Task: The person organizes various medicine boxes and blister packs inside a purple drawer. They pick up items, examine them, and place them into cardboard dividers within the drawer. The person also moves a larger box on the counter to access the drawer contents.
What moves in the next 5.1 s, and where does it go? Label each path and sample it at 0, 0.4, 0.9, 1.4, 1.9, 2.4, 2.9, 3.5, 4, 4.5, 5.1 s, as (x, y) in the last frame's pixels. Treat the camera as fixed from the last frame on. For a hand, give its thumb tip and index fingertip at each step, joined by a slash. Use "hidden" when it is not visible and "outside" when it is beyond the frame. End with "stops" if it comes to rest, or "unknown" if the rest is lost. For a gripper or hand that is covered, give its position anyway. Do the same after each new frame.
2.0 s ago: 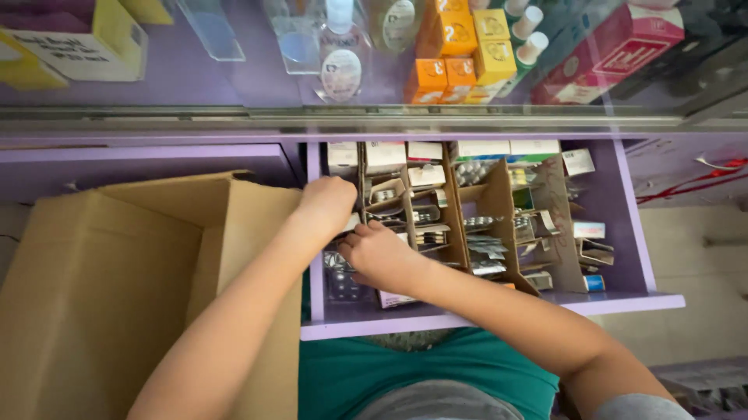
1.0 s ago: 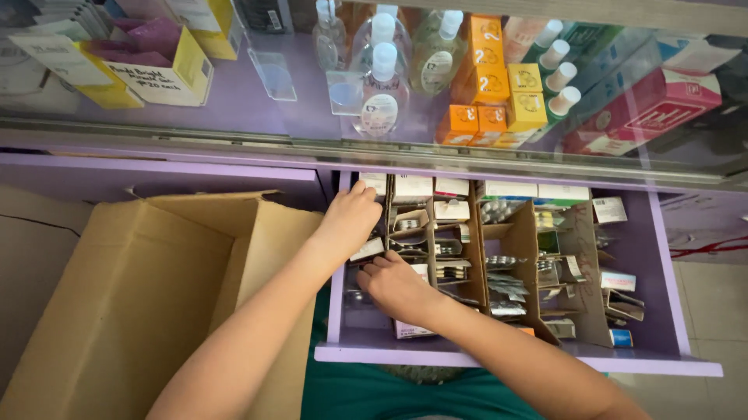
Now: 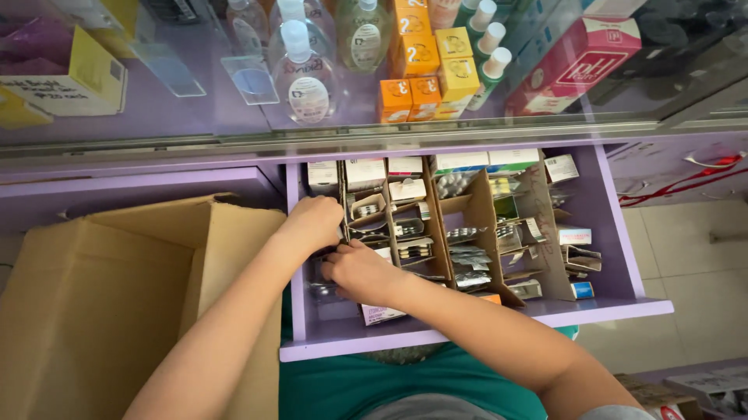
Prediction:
small white medicine box: (561, 168) (561, 168) (561, 168) (561, 168) (561, 168) (562, 170) (562, 173) (552, 175) (581, 167) (579, 173) (601, 172)
left hand: (329, 234)/(329, 224) (326, 237)/(330, 224) (322, 228)/(330, 223) (333, 222)/(334, 221) (367, 209)/(366, 204) (490, 226)/(491, 216) (487, 257)/(515, 221) (484, 266)/(511, 231) (479, 263)/(505, 229) stops
right hand: (344, 294)/(337, 279) (344, 293)/(334, 277) (345, 294)/(340, 278) (344, 299)/(337, 283) (356, 293)/(348, 265) (531, 187)/(527, 182) (554, 180)/(581, 169) (556, 188)/(559, 173) (569, 181)/(595, 157) (574, 187)/(581, 161) (589, 190)/(613, 154)

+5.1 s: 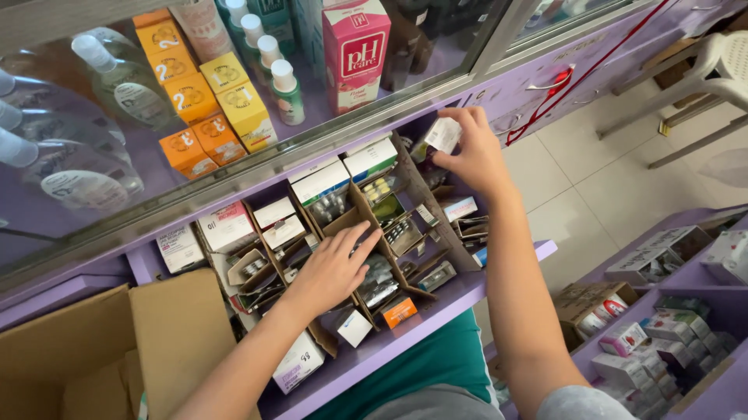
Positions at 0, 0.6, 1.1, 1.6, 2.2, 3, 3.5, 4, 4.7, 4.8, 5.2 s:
small white medicine box: (441, 136) (453, 139) (447, 139) (421, 147) hidden hidden (426, 147) stops
left hand: (366, 269)/(377, 230) (369, 260)/(378, 224) (368, 256)/(374, 220) (366, 261)/(374, 226) (366, 262)/(373, 229) (368, 264)/(376, 235) (375, 279)/(390, 245) (376, 285)/(393, 249) (350, 286)/(354, 257) (340, 288)/(344, 260) (342, 297)/(340, 257)
right hand: (437, 159)/(441, 117) (451, 162)/(459, 116) (442, 160)/(455, 117) (415, 161)/(427, 136) (405, 149)/(407, 134) (405, 150)/(411, 145) (389, 184)/(388, 177) (388, 192)/(379, 177) (382, 182)/(378, 176) stops

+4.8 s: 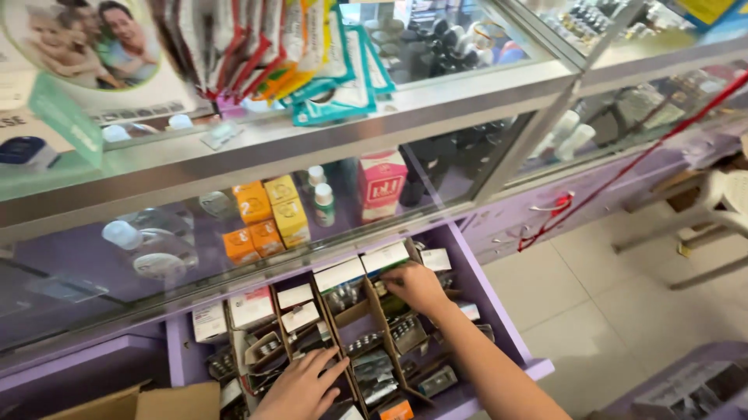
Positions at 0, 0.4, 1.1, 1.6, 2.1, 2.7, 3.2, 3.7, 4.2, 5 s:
left hand: (334, 390)/(343, 360) (334, 401)/(339, 358) (318, 403)/(325, 361) (273, 403)/(274, 365) (246, 406)/(248, 375) (241, 405)/(250, 387) (249, 408)/(252, 397) (249, 412)/(252, 407) stops
right hand: (388, 287)/(385, 279) (385, 285)/(383, 278) (342, 308)/(340, 301) (286, 339)/(287, 333) (293, 334)/(291, 321) (266, 386)/(266, 374) (275, 379)/(270, 375) (270, 379)/(265, 372) (270, 380)/(264, 376) (273, 381)/(271, 381)

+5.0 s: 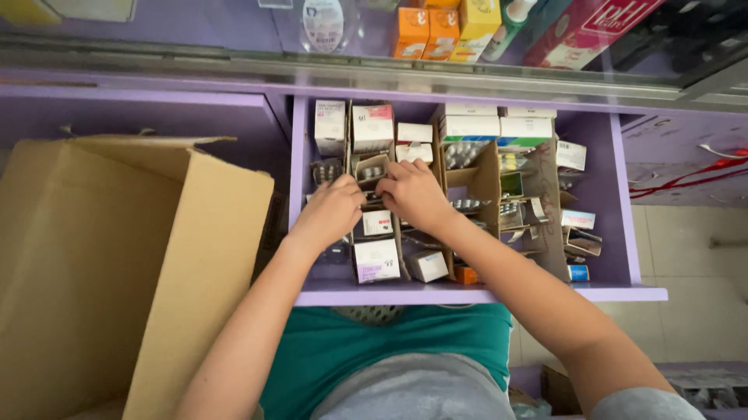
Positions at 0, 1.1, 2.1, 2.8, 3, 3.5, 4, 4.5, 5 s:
white and green Dexamethasone box with blister packs: (370, 196) (370, 196) (367, 198) (387, 172) (392, 171) (374, 168) (367, 179) (363, 184) (329, 172)
left hand: (358, 212)/(360, 209) (353, 207)/(355, 178) (362, 220)/(355, 176) (361, 217)/(355, 176) (369, 203)/(354, 162) (359, 161)/(353, 139) (402, 200)/(338, 141) (381, 195)/(342, 147) (361, 186)/(304, 147)
right hand: (387, 199)/(385, 198) (380, 206)/(378, 191) (381, 202)/(384, 194) (417, 164)/(420, 156) (419, 162)/(423, 151) (400, 162)/(397, 135) (380, 219)/(384, 142) (379, 198)/(384, 174) (388, 182)/(385, 154)

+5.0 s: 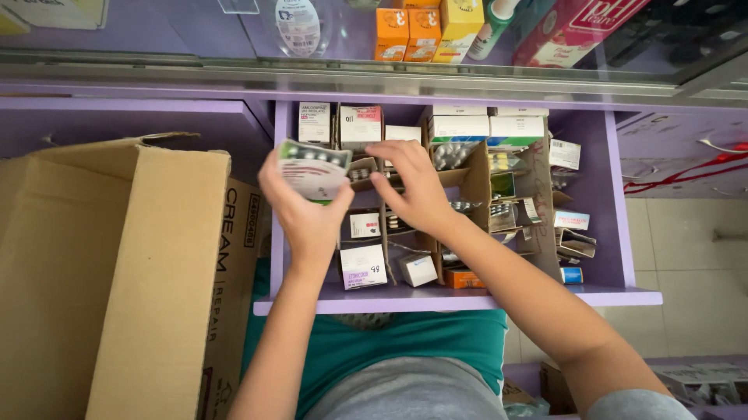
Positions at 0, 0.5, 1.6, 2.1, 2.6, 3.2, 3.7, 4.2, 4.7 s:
white and green Dexamethasone box with blister packs: (313, 171) (288, 173) (287, 174) (301, 175) (303, 172) (340, 177) (349, 175) (356, 177) (320, 164)
left hand: (346, 185)/(284, 146) (330, 177)/(252, 153) (332, 176)/(251, 152) (343, 177)/(267, 147) (344, 177)/(269, 147) (345, 180)/(309, 148) (320, 174)/(313, 147) (328, 176)/(322, 151) (297, 172)/(286, 148)
right hand: (373, 181)/(368, 152) (382, 159)/(386, 155) (374, 163)/(376, 161) (370, 175)/(370, 169) (364, 274)/(362, 245) (365, 192)/(370, 150) (373, 181)/(375, 142) (373, 186)/(376, 136) (365, 198)/(376, 181)

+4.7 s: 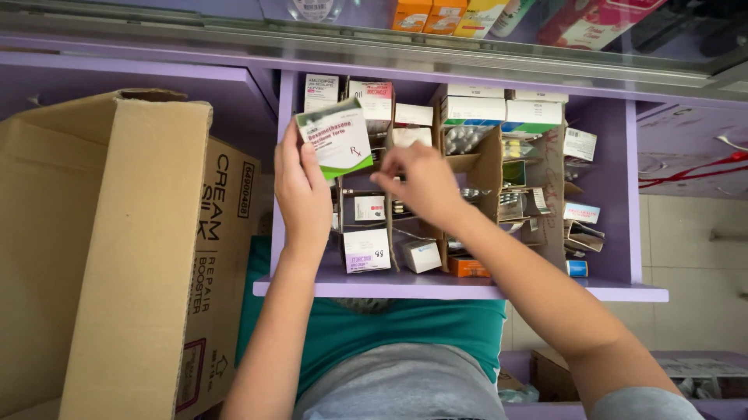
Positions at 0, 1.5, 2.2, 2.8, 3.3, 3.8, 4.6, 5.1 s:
white and green Dexamethasone box with blister packs: (334, 140) (325, 133) (326, 134) (327, 135) (327, 136) (332, 137) (362, 157) (374, 165)
left hand: (310, 146)/(301, 120) (302, 146)/(284, 119) (301, 148)/(283, 120) (301, 147)/(284, 121) (302, 147)/(285, 121) (304, 148)/(289, 122) (332, 151)/(328, 128) (341, 176)/(327, 150)
right hand: (378, 180)/(390, 162) (360, 192)/(356, 181) (357, 195)/(340, 183) (360, 192)/(342, 174) (360, 193)/(345, 175) (365, 196)/(354, 188) (386, 157)/(390, 117) (390, 173)/(400, 146)

